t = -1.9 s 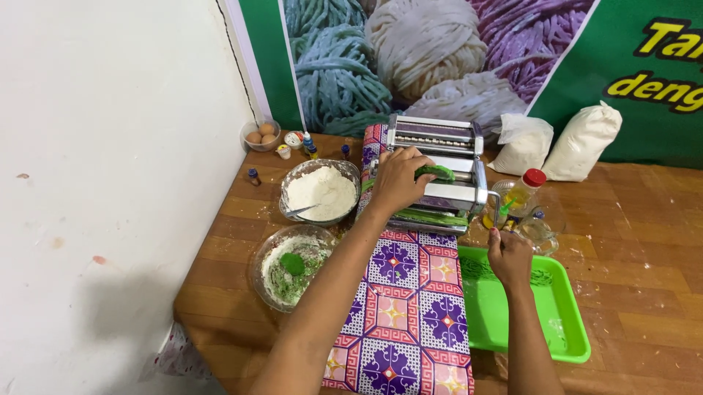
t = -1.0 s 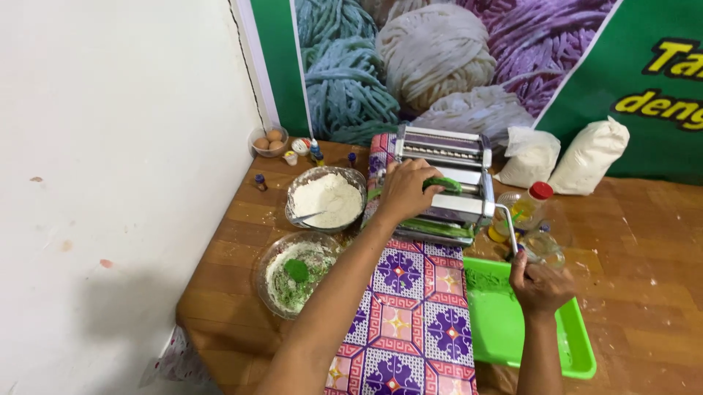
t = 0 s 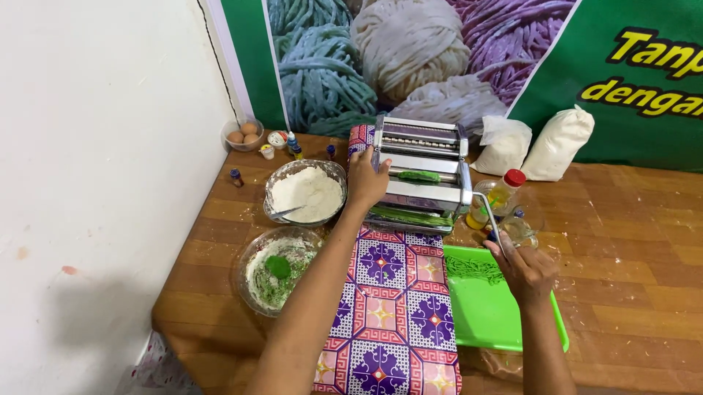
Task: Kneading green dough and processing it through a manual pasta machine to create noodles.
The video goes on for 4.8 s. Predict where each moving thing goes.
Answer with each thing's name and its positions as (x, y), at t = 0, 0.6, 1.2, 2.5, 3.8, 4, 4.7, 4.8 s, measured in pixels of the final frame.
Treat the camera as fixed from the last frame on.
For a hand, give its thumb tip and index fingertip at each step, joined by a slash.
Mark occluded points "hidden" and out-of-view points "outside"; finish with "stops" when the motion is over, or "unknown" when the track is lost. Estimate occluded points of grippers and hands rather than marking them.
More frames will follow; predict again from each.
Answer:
metal pasta machine crank handle: (492, 222) (498, 210) (497, 209) (504, 198) (522, 175) (522, 172) (518, 156) (518, 153)
right hand: (490, 243)/(502, 232) (503, 226)/(510, 221) (506, 214)/(518, 228) (523, 177)/(532, 204) (517, 163)/(571, 143) (518, 176)/(572, 146) (501, 161)/(551, 126) (500, 162)/(544, 124)

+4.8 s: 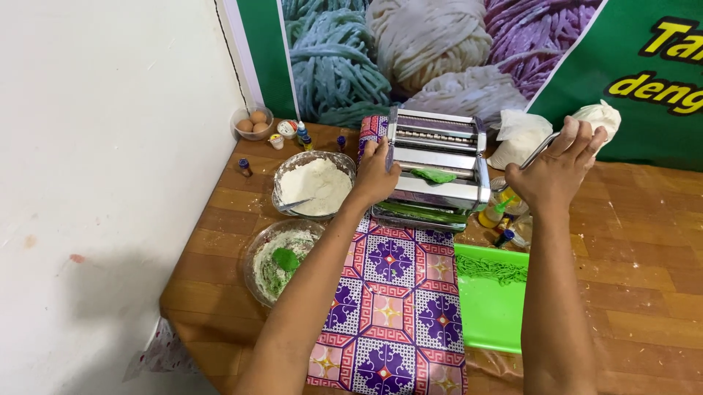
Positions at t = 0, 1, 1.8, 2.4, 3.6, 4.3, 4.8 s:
metal pasta machine crank handle: (538, 151) (520, 150) (502, 166) (500, 192) (496, 211) (501, 216) (512, 213)
right hand: (518, 160)/(569, 122) (502, 170)/(532, 124) (497, 170)/(495, 157) (504, 172)/(496, 173) (490, 222)/(488, 233) (502, 232)/(506, 254) (528, 216)/(539, 252)

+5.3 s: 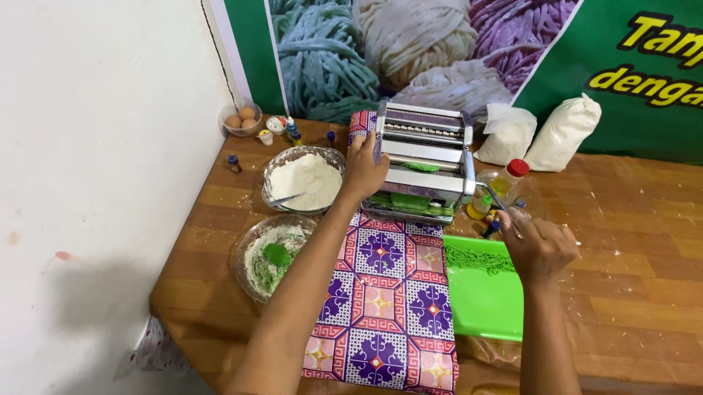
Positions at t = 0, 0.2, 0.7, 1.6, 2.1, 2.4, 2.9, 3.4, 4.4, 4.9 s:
metal pasta machine crank handle: (501, 205) (499, 200) (512, 188) (508, 174) (528, 162) (526, 153) (519, 144) (509, 137) (486, 164) (486, 187)
right hand: (506, 211)/(514, 214) (504, 207)/(517, 217) (513, 189)/(523, 184) (509, 138)/(526, 144) (514, 164)/(562, 136) (506, 158)/(561, 123) (502, 155)/(545, 112) (489, 161)/(524, 109) (479, 164)/(489, 146) (488, 177)/(484, 177)

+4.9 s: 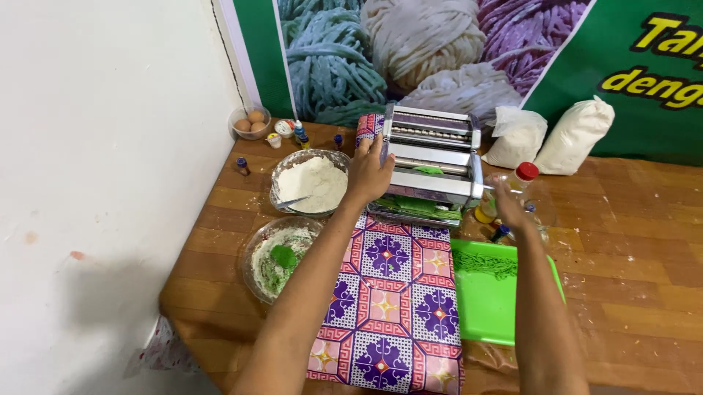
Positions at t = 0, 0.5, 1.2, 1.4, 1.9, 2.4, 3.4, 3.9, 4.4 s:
metal pasta machine crank handle: (494, 191) (488, 208) (495, 212) (497, 211) (511, 208) (512, 208) (517, 174) (530, 150) (519, 139)
right hand: (497, 181)/(493, 181) (469, 225)/(484, 219) (490, 237)/(499, 257) (498, 232)/(502, 256) (552, 208)/(536, 235) (553, 198)/(536, 229) (559, 127)/(554, 144) (524, 144)/(552, 117) (504, 159)/(531, 115)

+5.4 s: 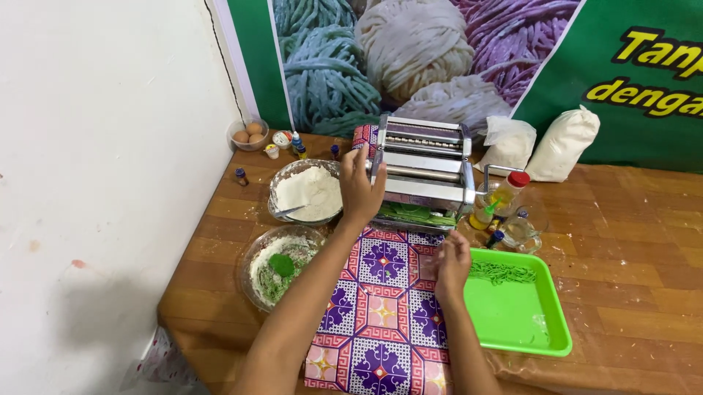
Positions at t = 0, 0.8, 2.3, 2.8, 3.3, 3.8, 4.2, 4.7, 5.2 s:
flattened green dough piece: (410, 214) (411, 213) (390, 284) (395, 276) (395, 251) (396, 252) (377, 280) (382, 290) (415, 260)
left hand: (382, 167)/(366, 146) (403, 217)/(406, 211) (377, 250)/(382, 235) (401, 268)/(377, 241) (381, 278)/(381, 240) (380, 266)/(385, 244) (373, 281)/(393, 270) (388, 281)/(394, 279) (411, 242)/(421, 245)
right hand: (449, 240)/(450, 234) (437, 250)/(439, 238) (396, 290)/(391, 290) (413, 268)/(395, 263) (428, 272)/(390, 253) (393, 274)/(396, 257) (404, 275)/(398, 243) (412, 267)/(411, 267) (435, 249)/(423, 247)

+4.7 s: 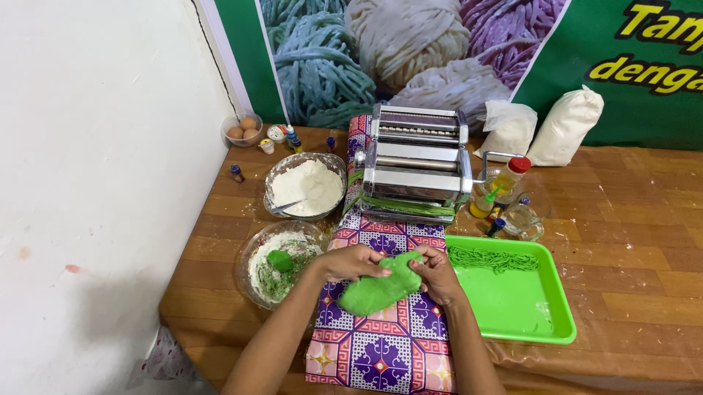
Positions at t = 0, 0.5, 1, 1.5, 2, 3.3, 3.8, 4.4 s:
flattened green dough piece: (381, 284) (414, 253) (415, 186) (411, 192) (416, 206) stops
metal pasta machine crank handle: (487, 155) (487, 155) (487, 155) (487, 155) (487, 155) (480, 182) (480, 201) (482, 207)
left hand: (387, 275)/(394, 272) (409, 234)/(419, 237) (406, 161)/(415, 165) (402, 163)/(410, 169) (405, 178)/(415, 182) (408, 185)/(417, 186) (408, 183)/(419, 185) (401, 183)/(415, 188)
right hand: (412, 260)/(410, 259) (434, 241)/(422, 239) (438, 240)/(424, 238) (436, 239)/(423, 238) (491, 205)/(489, 200) (471, 209)/(481, 185) (471, 227)/(482, 215) (481, 232)/(484, 226)

